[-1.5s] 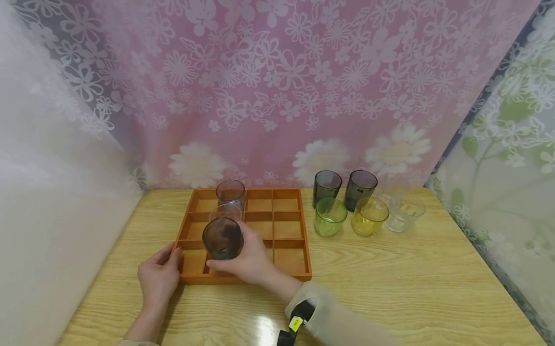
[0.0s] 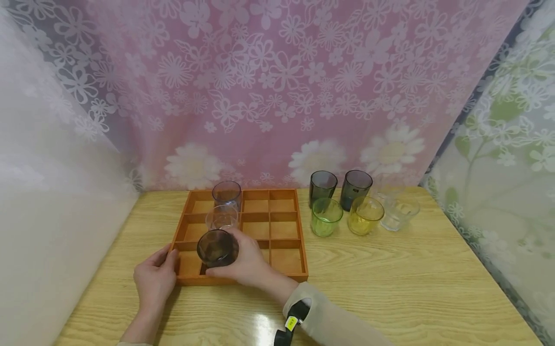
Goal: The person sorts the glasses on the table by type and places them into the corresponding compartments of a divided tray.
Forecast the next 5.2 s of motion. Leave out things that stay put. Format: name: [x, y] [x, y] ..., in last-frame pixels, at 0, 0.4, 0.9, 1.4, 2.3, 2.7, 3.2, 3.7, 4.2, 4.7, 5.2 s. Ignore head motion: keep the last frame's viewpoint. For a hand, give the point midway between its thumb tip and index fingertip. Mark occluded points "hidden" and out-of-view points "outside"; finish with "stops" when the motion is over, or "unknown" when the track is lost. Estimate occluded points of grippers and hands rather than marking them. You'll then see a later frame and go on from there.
green glass: [326, 217] [326, 217] [326, 217] [326, 217] [326, 217] [327, 216] [327, 216] [327, 215] [319, 209] [298, 201] [278, 193]
right hand: [217, 250] [231, 245] [262, 233] [301, 219] [332, 207] [330, 209] [327, 212] [326, 211] [317, 207] [297, 199] [277, 191]

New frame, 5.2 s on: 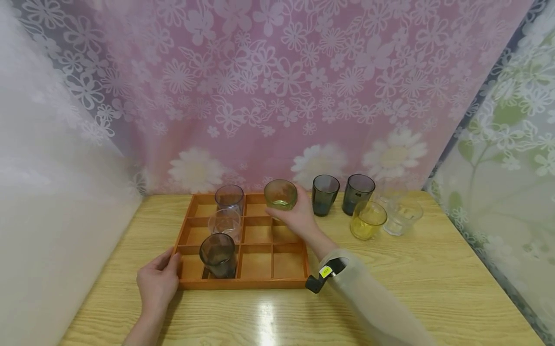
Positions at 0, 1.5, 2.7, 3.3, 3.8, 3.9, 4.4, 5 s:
green glass: [280, 197] [258, 193] [258, 201] stops
right hand: [279, 195] [261, 189] [269, 195] [292, 198] [329, 202] [339, 203] [363, 206] [375, 207]

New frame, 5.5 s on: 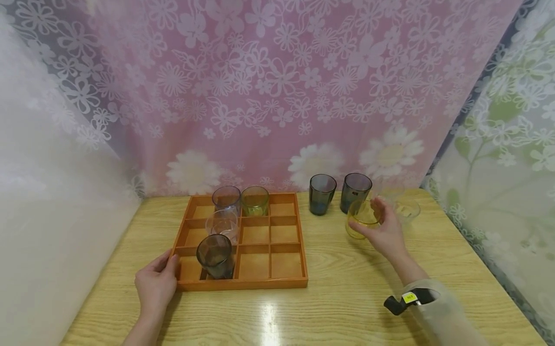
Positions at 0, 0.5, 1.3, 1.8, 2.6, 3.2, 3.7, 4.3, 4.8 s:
yellow glass: [364, 219] [362, 219] [355, 217] [329, 209] [294, 195] [285, 193] [283, 197] stops
right hand: [368, 208] [364, 211] [351, 211] [329, 205] [294, 191] [286, 190] [285, 193] [286, 195] [289, 193]

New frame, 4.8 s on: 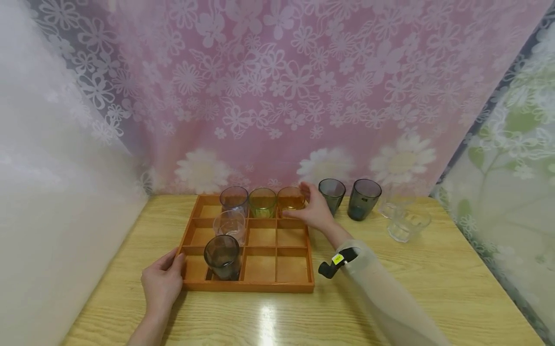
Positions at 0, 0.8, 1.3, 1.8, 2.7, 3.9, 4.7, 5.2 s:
clear glass: [408, 225] [408, 225] [408, 225] [408, 225] [409, 224] [407, 224] [370, 214] [332, 215]
right hand: [298, 196] [320, 209] [364, 211] [411, 204] [418, 213] [406, 212] [365, 209] [328, 210]

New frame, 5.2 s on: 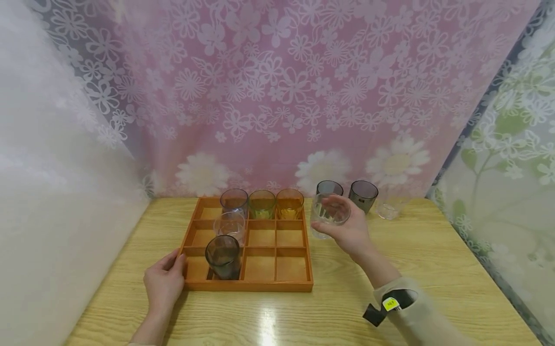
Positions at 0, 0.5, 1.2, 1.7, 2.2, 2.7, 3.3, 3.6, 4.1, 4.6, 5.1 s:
clear glass: [329, 215] [299, 218] [272, 217] [263, 222] [261, 224] [261, 227] stops
right hand: [325, 210] [296, 214] [269, 215] [260, 220] [258, 224] [260, 226] [269, 224] [281, 223] [306, 221] [334, 223] [365, 223]

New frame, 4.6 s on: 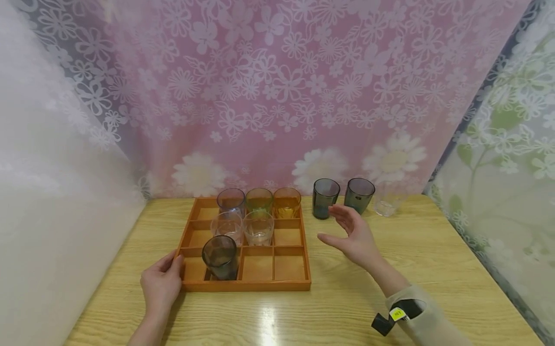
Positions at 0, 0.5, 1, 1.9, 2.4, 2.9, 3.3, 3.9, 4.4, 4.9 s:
clear glass: [389, 200] [389, 200] [389, 200] [389, 200] [388, 198] [390, 199] [398, 202] [394, 203] [363, 207] [326, 215]
right hand: [332, 221] [362, 221] [394, 213] [391, 196] [390, 190] [397, 192] [402, 194] [394, 194] [362, 202] [326, 211]

